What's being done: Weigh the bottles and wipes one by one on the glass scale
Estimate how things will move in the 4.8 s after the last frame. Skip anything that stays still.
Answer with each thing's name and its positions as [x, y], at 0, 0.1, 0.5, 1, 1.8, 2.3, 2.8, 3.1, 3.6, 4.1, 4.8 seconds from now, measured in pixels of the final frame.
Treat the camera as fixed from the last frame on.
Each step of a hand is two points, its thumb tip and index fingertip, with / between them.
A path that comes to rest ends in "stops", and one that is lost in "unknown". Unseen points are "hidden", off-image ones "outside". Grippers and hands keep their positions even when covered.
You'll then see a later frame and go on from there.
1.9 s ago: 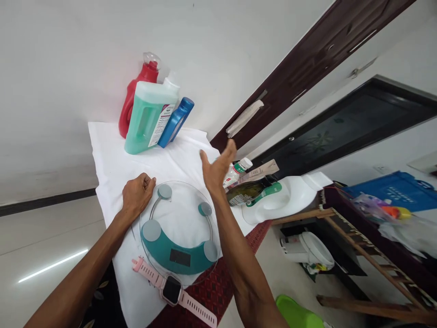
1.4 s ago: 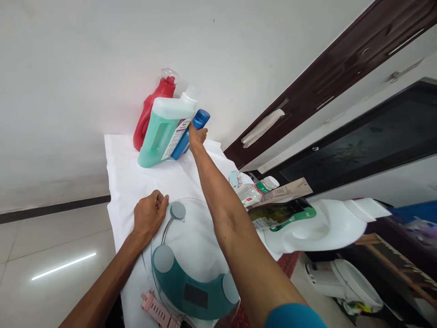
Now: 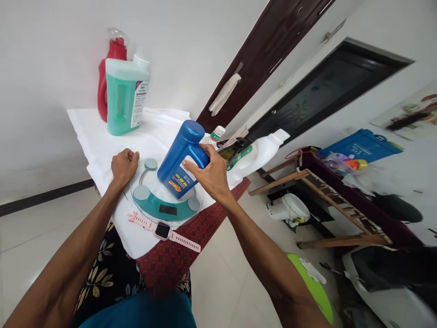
blue plastic bottle: [182, 162] [183, 162] [184, 161] [229, 161] [231, 166] stops
large bottle of green liquid: [126, 95] [126, 95] [126, 95] [126, 95] [126, 95] [129, 93] [133, 102] [146, 107] [191, 153] [198, 153] [220, 111]
left hand: [136, 154]/[133, 161] [136, 154]/[133, 160] [136, 153]/[133, 159] [135, 153]/[132, 159] [137, 153]/[134, 161] [130, 102]/[108, 90] [136, 97]/[125, 108] [147, 111]/[132, 125] [189, 153]/[174, 169] [170, 162]/[162, 158] [218, 96]/[196, 112]
right hand: [182, 160]/[193, 146] [183, 161]/[197, 142] [181, 166]/[197, 160] [230, 164]/[244, 166] [228, 175]/[247, 174] [215, 200]/[211, 213] [215, 197]/[215, 214] [215, 197]/[216, 214] [218, 197]/[214, 213] [217, 198]/[216, 214] [215, 197]/[213, 211]

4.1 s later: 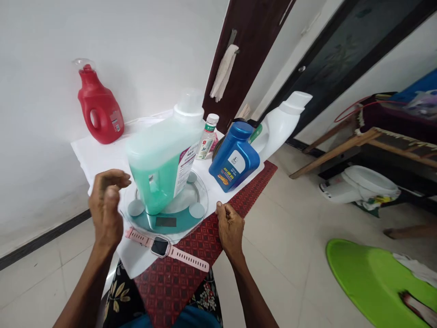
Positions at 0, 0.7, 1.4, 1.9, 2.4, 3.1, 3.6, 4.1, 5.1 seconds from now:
large bottle of green liquid: [165, 162] [179, 109] [203, 107] stops
red detergent bottle: [100, 108] [100, 108] [100, 108] [100, 108] [99, 116] [153, 148] [173, 155] [174, 158] [163, 102]
left hand: [123, 183]/[127, 177] [170, 93]/[155, 118] [193, 95]/[193, 110] [106, 99]/[79, 95] [99, 109]/[94, 124] [144, 150]/[126, 167] [165, 164]/[154, 180] [169, 171]/[154, 174] [156, 90]/[151, 111]

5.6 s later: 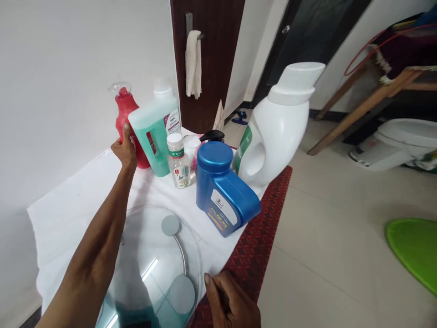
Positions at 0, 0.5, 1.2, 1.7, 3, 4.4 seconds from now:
blue plastic bottle: [224, 191] [224, 191] [205, 175] [145, 205] [74, 226] [28, 173]
red detergent bottle: [129, 126] [121, 132] [121, 132] [121, 132] [121, 132] [125, 133]
left hand: [121, 121]/[128, 142] [165, 177]/[140, 155] [221, 208]/[194, 175] [142, 224]/[116, 197] [66, 255]/[53, 246] [135, 127]/[130, 141]

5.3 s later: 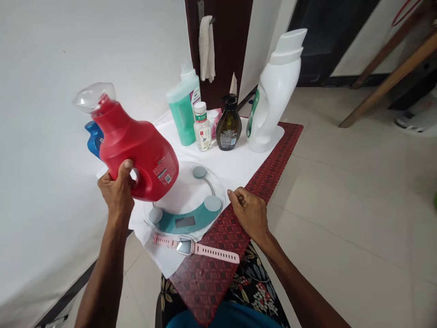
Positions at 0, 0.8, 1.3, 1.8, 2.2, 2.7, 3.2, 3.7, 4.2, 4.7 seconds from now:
large bottle of green liquid: [184, 107] [184, 107] [184, 107] [184, 107] [184, 107] [184, 107] [180, 111] [177, 116] [151, 157] [157, 170]
red detergent bottle: [135, 151] [156, 192] [154, 195] [101, 155] [108, 145] [111, 145] [109, 140] stops
left hand: [129, 158]/[120, 179] [139, 190]/[145, 196] [158, 182]/[154, 194] [103, 156]/[103, 175] [107, 144]/[107, 158] [113, 143]/[99, 151] unknown

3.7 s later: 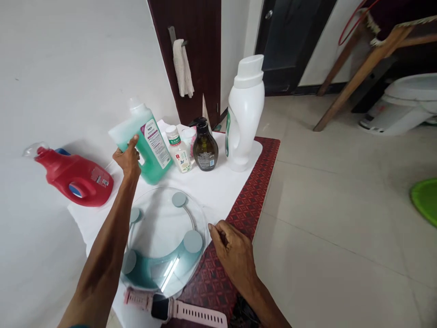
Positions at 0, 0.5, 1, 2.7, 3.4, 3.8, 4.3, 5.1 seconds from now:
large bottle of green liquid: [145, 144] [99, 209] [105, 226] [110, 147] [103, 149] stops
small clear bottle with white cap: [178, 149] [178, 149] [178, 149] [178, 149] [175, 149] [135, 187] [136, 214] [141, 212]
left hand: [136, 134]/[131, 148] [82, 211]/[73, 231] [71, 263]/[87, 252] [93, 139]/[95, 148] [184, 151]/[173, 146] [154, 192]/[140, 187] [152, 227]/[135, 201] [160, 224]/[146, 211]

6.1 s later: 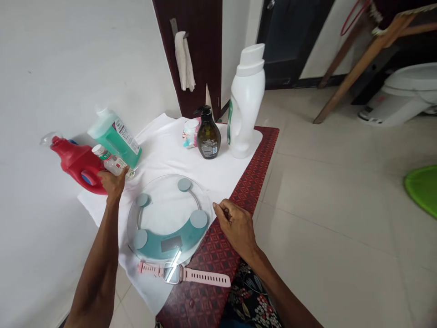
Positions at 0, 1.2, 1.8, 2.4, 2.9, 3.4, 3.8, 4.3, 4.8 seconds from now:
dark pump bottle: [208, 135] [151, 158] [151, 190] [151, 189] [101, 185] [105, 181] stops
pink and white wipes pack: [191, 133] [191, 133] [191, 133] [191, 133] [191, 133] [191, 133] [191, 133] [190, 134] [183, 147]
left hand: [130, 165]/[109, 167] [170, 161]/[150, 156] [156, 201]/[140, 185] [164, 198]/[143, 190] [117, 185]/[96, 187] [120, 182]/[93, 185] [116, 200]/[116, 204] [121, 201]/[121, 205] [123, 202]/[122, 205]
right hand: [215, 204]/[223, 220] [215, 205]/[224, 219] [212, 207]/[222, 220] [212, 206]/[222, 221] [211, 205]/[222, 221] [211, 205]/[223, 221] [200, 184]/[210, 193] [179, 146]/[190, 128] [183, 152]/[186, 138]

